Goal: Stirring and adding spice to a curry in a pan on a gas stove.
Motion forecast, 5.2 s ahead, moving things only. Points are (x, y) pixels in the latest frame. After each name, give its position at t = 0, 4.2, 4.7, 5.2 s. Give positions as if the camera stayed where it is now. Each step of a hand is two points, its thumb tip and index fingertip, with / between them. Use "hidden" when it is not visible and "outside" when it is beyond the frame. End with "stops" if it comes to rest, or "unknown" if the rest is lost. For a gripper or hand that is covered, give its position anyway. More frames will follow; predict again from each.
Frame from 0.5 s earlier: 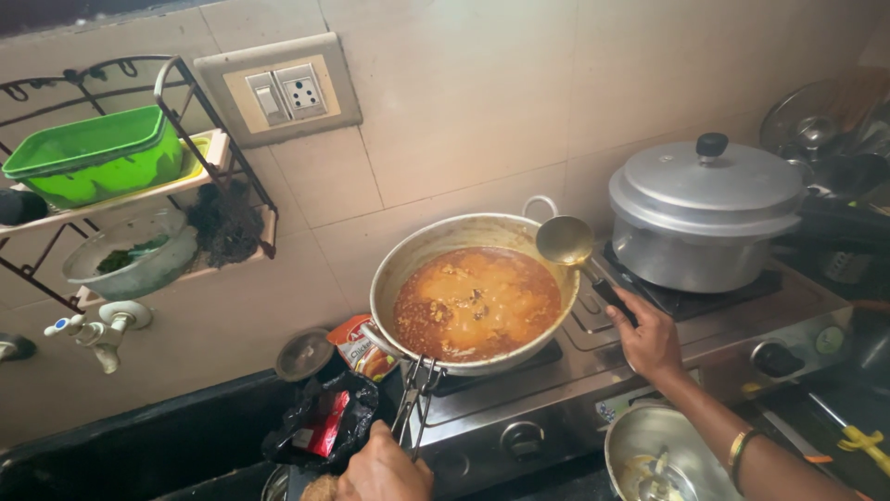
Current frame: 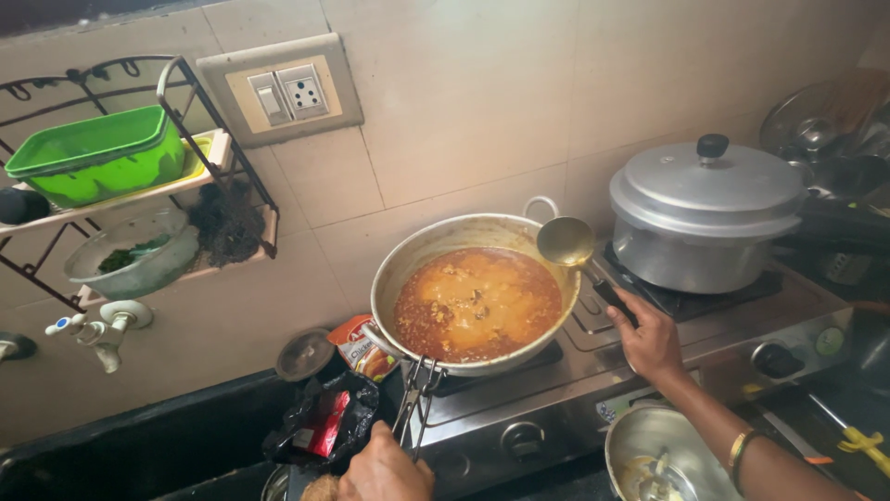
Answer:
steel ladle with black handle: (587, 266) (464, 226) (458, 275) (517, 323)
right hand: (608, 308)/(615, 287) (478, 221)/(470, 217) (475, 250)/(466, 258) (561, 296)/(527, 292)

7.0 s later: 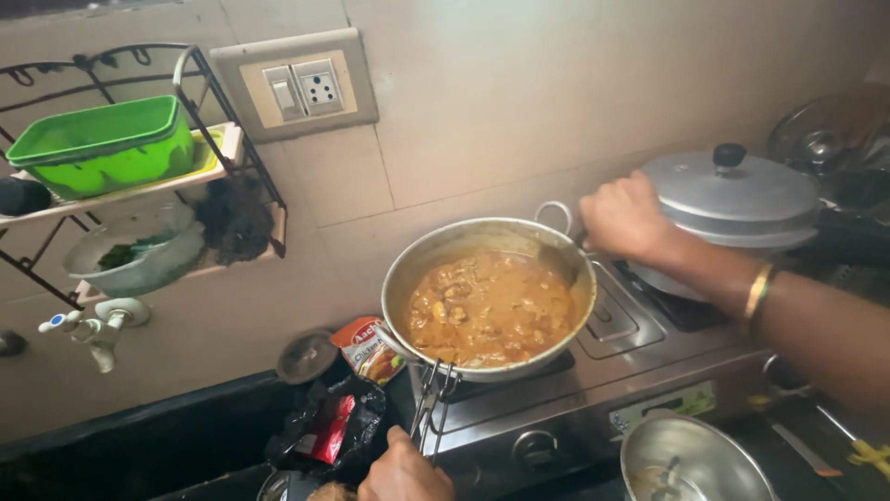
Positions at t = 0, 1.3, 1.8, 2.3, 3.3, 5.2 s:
steel ladle with black handle: (574, 250) (530, 263) (540, 272) (514, 327) (538, 325) (570, 316)
right hand: (587, 247)/(599, 227) (542, 261)/(541, 248) (576, 265)/(567, 249) (553, 304)/(532, 305) (561, 316)/(567, 300) (604, 292)/(567, 289)

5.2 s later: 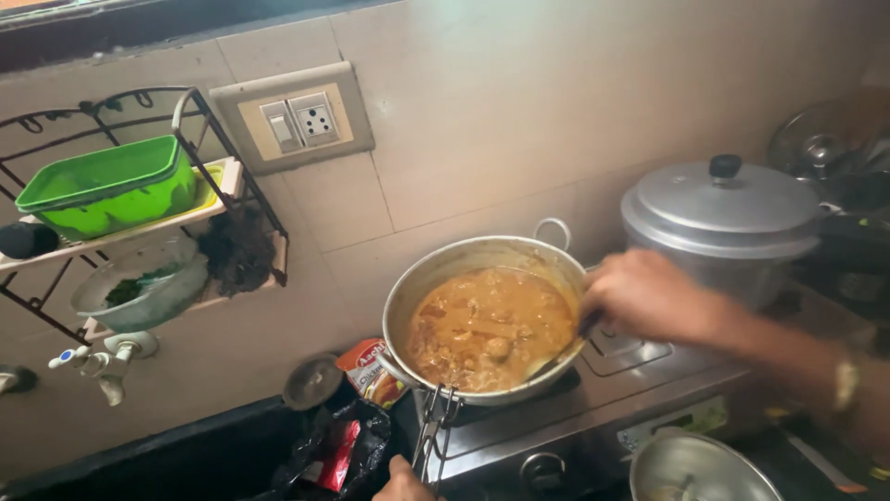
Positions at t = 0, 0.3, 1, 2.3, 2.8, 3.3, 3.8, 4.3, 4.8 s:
steel ladle with black handle: (574, 344) (499, 339) (551, 264) (583, 337) (575, 229) (614, 293) (595, 294) (608, 303) (604, 300)
right hand: (609, 317)/(571, 316) (534, 326)/(522, 323) (592, 258)/(580, 249) (614, 312)/(589, 318) (621, 244)/(612, 229) (664, 305)/(650, 288) (641, 319)/(636, 294) (642, 336)/(640, 307) (634, 334)/(635, 305)

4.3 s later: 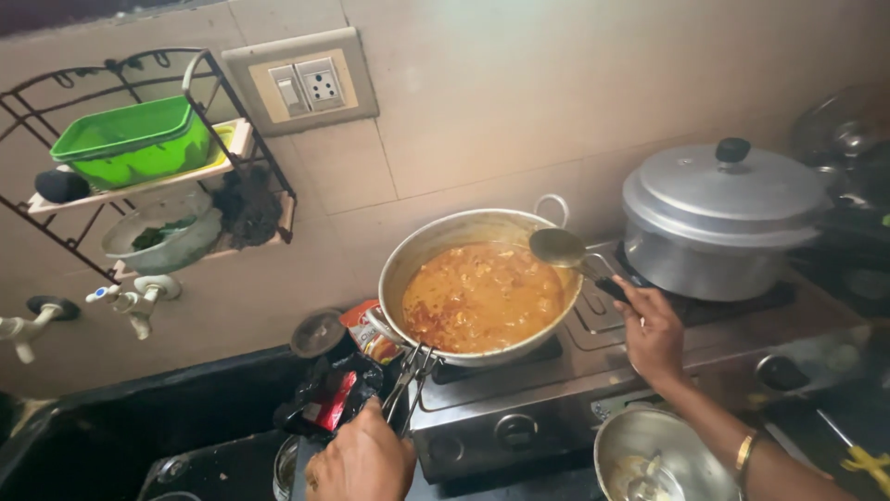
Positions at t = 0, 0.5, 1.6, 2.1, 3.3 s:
steel pan-gripping tongs: (407, 384) (402, 383) (403, 380) (402, 383) (401, 412)
left hand: (396, 435)/(373, 401) (404, 437)/(367, 400) (406, 442)/(371, 408) (401, 445)/(366, 406) (391, 471)/(374, 429)

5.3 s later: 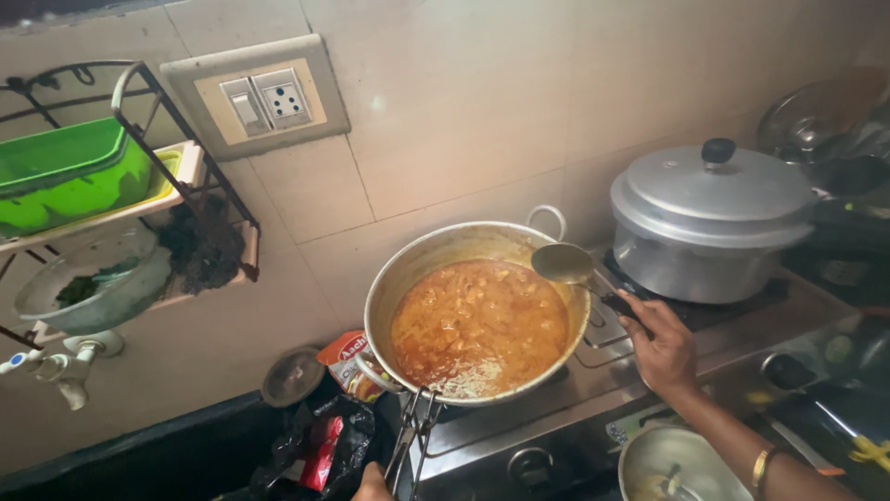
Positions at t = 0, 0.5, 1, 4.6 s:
steel ladle with black handle: (592, 285) (589, 284) (594, 285) outside
right hand: (619, 320)/(622, 290) (617, 319)/(619, 289) (618, 319)/(620, 288) outside/(858, 45)

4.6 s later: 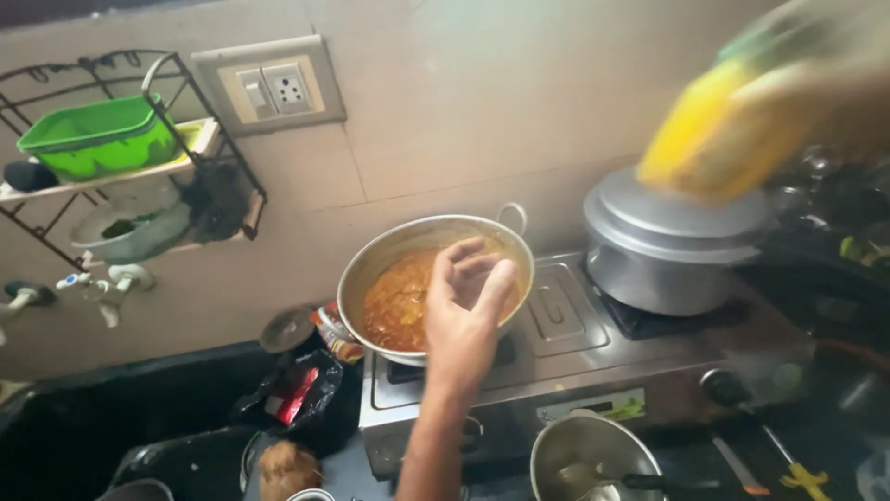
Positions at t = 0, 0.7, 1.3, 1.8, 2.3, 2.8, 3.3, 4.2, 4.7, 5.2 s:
yellow spice jar: (720, 132) (382, 391) (386, 396) (358, 378) (337, 393) (377, 357) (340, 376) (287, 347) (290, 383) (351, 327)
dark round jar lid: (779, 42) (421, 394) (374, 337) (335, 322) (306, 335) (350, 310) (303, 321) (249, 329) (269, 331) (316, 298)
small spice spoon: hidden hidden hidden hidden (375, 384) hidden hidden (430, 174) (414, 187) (376, 308)
left hand: (502, 274)/(485, 254) (345, 340)/(399, 339) (327, 357)/(377, 330) (290, 350)/(333, 320) (249, 375)/(302, 323) (311, 330)/(335, 319) (244, 357)/(288, 310) (224, 344)/(286, 330) (217, 366)/(282, 333) (280, 319)/(333, 302)
right hand: (682, 137)/(662, 92) (427, 426)/(400, 377) (392, 332)/(382, 300) (434, 388)/(403, 370) (405, 407)/(377, 395) (408, 366)/(383, 358) (397, 380)/(372, 363) (431, 180)/(433, 174) (424, 189)/(417, 183) (426, 279)/(402, 269)

